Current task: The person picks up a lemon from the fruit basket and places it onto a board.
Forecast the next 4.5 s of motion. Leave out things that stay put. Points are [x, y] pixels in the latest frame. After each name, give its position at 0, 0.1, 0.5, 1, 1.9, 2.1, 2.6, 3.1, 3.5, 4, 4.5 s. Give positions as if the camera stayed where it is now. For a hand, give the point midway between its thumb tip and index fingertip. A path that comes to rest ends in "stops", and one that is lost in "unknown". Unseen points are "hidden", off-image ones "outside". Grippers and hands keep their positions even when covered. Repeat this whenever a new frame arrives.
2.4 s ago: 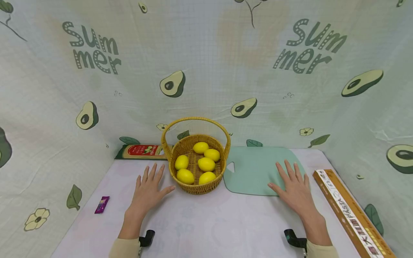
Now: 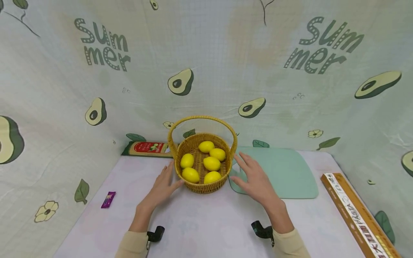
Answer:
yellow lemon: [212, 178] [212, 178] [212, 178] [212, 178] [207, 178] [206, 178] [206, 174] [215, 169] [227, 165] [244, 162] [249, 160]
right hand: [234, 168] [230, 168] [219, 169] [211, 172] [206, 178] [206, 178] [206, 177] [214, 170] [227, 167] [244, 164] [250, 161]

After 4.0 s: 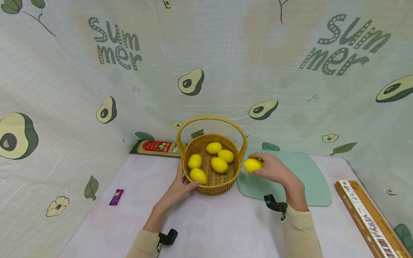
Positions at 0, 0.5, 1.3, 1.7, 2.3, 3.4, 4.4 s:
yellow lemon: [253, 166] [258, 163] [257, 156] stops
right hand: [253, 168] [259, 165] [262, 157] [261, 156] [261, 152] [219, 167] [219, 168]

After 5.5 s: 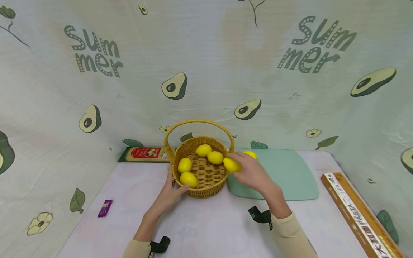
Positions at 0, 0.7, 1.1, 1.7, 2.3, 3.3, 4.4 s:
yellow lemon: [232, 165] [256, 158] [265, 158] [266, 158] [266, 153] stops
right hand: [231, 165] [257, 158] [268, 158] [272, 159] [270, 157] [238, 163] [200, 178]

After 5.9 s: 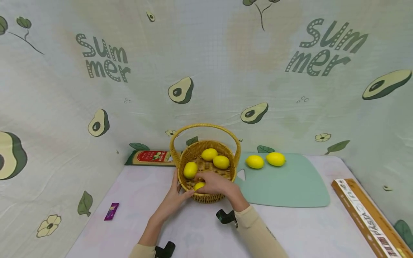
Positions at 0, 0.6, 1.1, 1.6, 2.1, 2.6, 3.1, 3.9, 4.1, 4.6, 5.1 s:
yellow lemon: [199, 186] [202, 183] [210, 176] [224, 174] [239, 172] [251, 170] [255, 173] [256, 173] stops
right hand: [196, 190] [199, 185] [207, 177] [221, 174] [236, 173] [249, 172] [255, 175] [257, 174] [258, 172] [249, 167] [230, 170]

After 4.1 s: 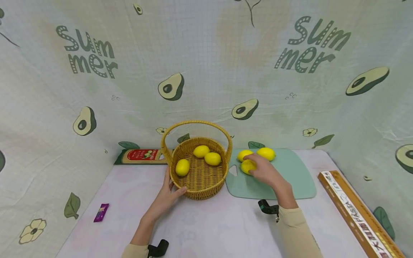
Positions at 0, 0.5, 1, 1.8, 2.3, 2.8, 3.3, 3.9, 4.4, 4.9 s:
yellow lemon: [212, 158] [212, 158] [212, 158] [209, 159] [207, 171] [204, 174] [212, 170] [197, 177] stops
right hand: [249, 168] [241, 163] [222, 166] [210, 162] [207, 171] [205, 174] [213, 170] [198, 177] [196, 179] [196, 178]

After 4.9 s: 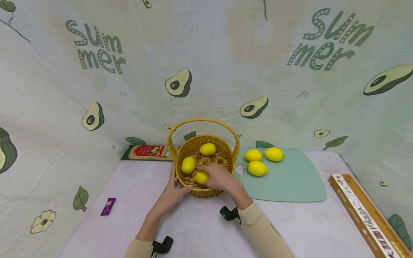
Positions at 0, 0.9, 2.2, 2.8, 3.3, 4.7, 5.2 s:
yellow lemon: [201, 177] [215, 172] [268, 162] [277, 166] [275, 167] [282, 163] [282, 163]
right hand: [201, 177] [214, 173] [270, 163] [279, 166] [281, 167] [273, 159] [253, 164]

